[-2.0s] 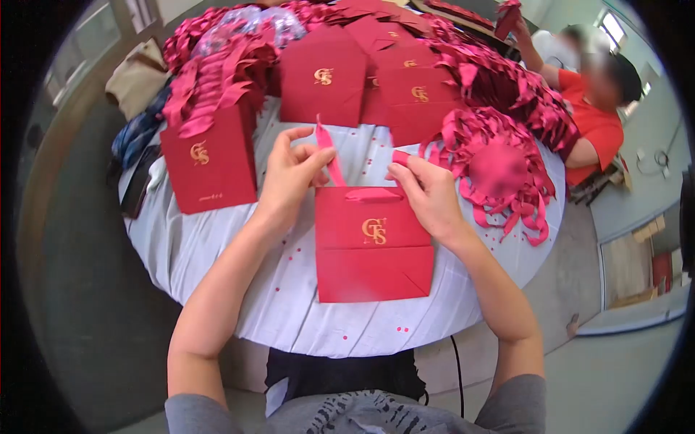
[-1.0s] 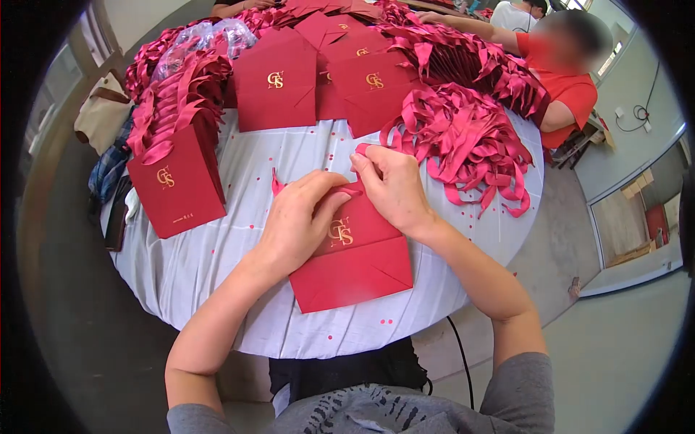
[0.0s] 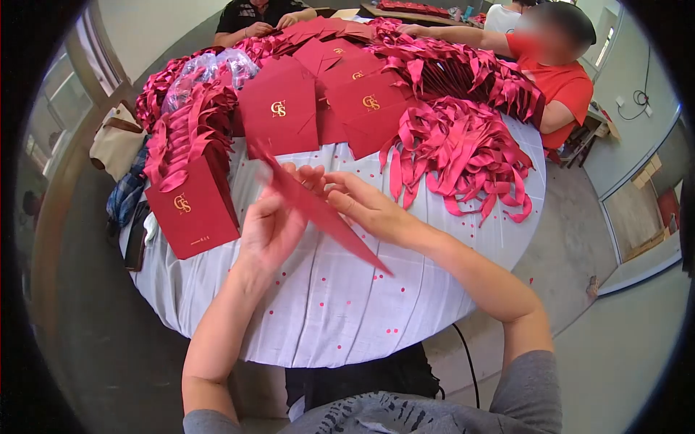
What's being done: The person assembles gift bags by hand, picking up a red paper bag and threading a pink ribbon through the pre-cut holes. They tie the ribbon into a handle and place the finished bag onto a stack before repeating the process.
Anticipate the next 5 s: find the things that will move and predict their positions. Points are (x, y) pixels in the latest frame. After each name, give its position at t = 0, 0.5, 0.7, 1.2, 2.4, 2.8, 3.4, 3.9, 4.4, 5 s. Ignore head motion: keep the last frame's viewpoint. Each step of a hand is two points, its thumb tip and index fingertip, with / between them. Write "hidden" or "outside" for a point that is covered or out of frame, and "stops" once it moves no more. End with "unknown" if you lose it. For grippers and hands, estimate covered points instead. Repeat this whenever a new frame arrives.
red paper gift bag with gold logo: (320, 213) (340, 204) (342, 205) (351, 211) (298, 179) (311, 201) (315, 207) (319, 203) (319, 178) (340, 173)
pink satin ribbon: hidden hidden hidden hidden (395, 170) (302, 185) (331, 193) (331, 197) (321, 205) (329, 205)
left hand: (267, 178)/(290, 164) (240, 167)/(245, 155) (294, 180)/(302, 154) (296, 199)/(304, 181) (255, 176)/(251, 164) (263, 179)/(271, 166) (272, 182)/(282, 176) (272, 188)/(282, 176) (289, 201)/(288, 183) (294, 202)/(295, 180)
right hand: (327, 194)/(318, 179) (366, 163)/(357, 135) (367, 172)/(350, 154) (369, 186)/(357, 174) (386, 152)/(385, 146) (288, 180)/(295, 167) (305, 189)/(314, 185) (304, 193)/(315, 190) (308, 199)/(317, 197) (310, 198)/(321, 194)

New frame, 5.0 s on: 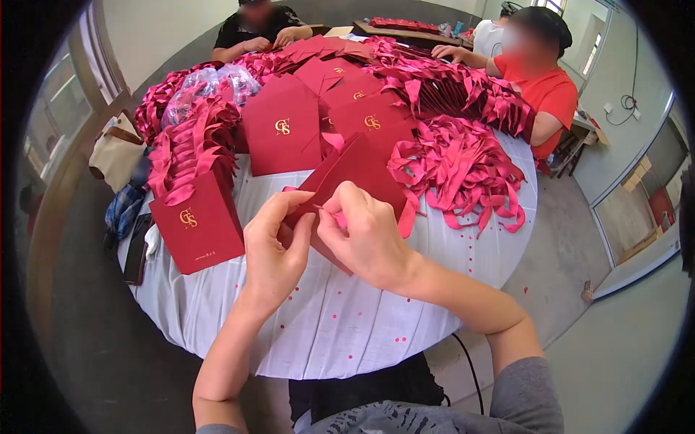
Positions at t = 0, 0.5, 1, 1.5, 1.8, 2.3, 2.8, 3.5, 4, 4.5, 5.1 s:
red paper gift bag with gold logo: (352, 190) (329, 216) (344, 215) (342, 212) (348, 211) (352, 213) (335, 222) (351, 225) (340, 213) (335, 208) (337, 202)
pink satin ribbon: (342, 220) (334, 234) (350, 252) (341, 232) (341, 225) (350, 226) (335, 212) (352, 221) (342, 218) (324, 198) (345, 224)
left hand: (308, 217)/(309, 196) (295, 214)/(308, 198) (302, 217)/(298, 196) (320, 220)/(310, 206) (323, 221)/(313, 208) (315, 218)/(326, 188) (315, 214)/(318, 200) (323, 216)/(328, 200) (296, 200)/(308, 166) (286, 196)/(284, 152) (307, 199)/(304, 184)
right hand: (324, 214)/(336, 210) (325, 205)/(330, 192) (320, 199)/(328, 189) (311, 161)/(311, 170) (277, 118)/(276, 126) (289, 106)/(291, 103) (338, 194)/(350, 184) (286, 168)/(295, 161) (336, 199)/(350, 184) (334, 203)/(333, 193) (339, 210)/(332, 207)

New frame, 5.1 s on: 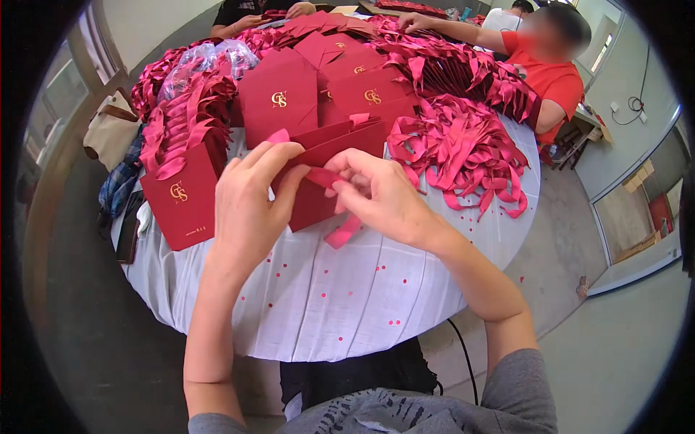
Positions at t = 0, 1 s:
pink satin ribbon: (339, 197) (411, 112)
left hand: (299, 170)/(297, 154) (332, 126)/(317, 133)
right hand: (333, 183)/(326, 179) (476, 87)/(460, 83)

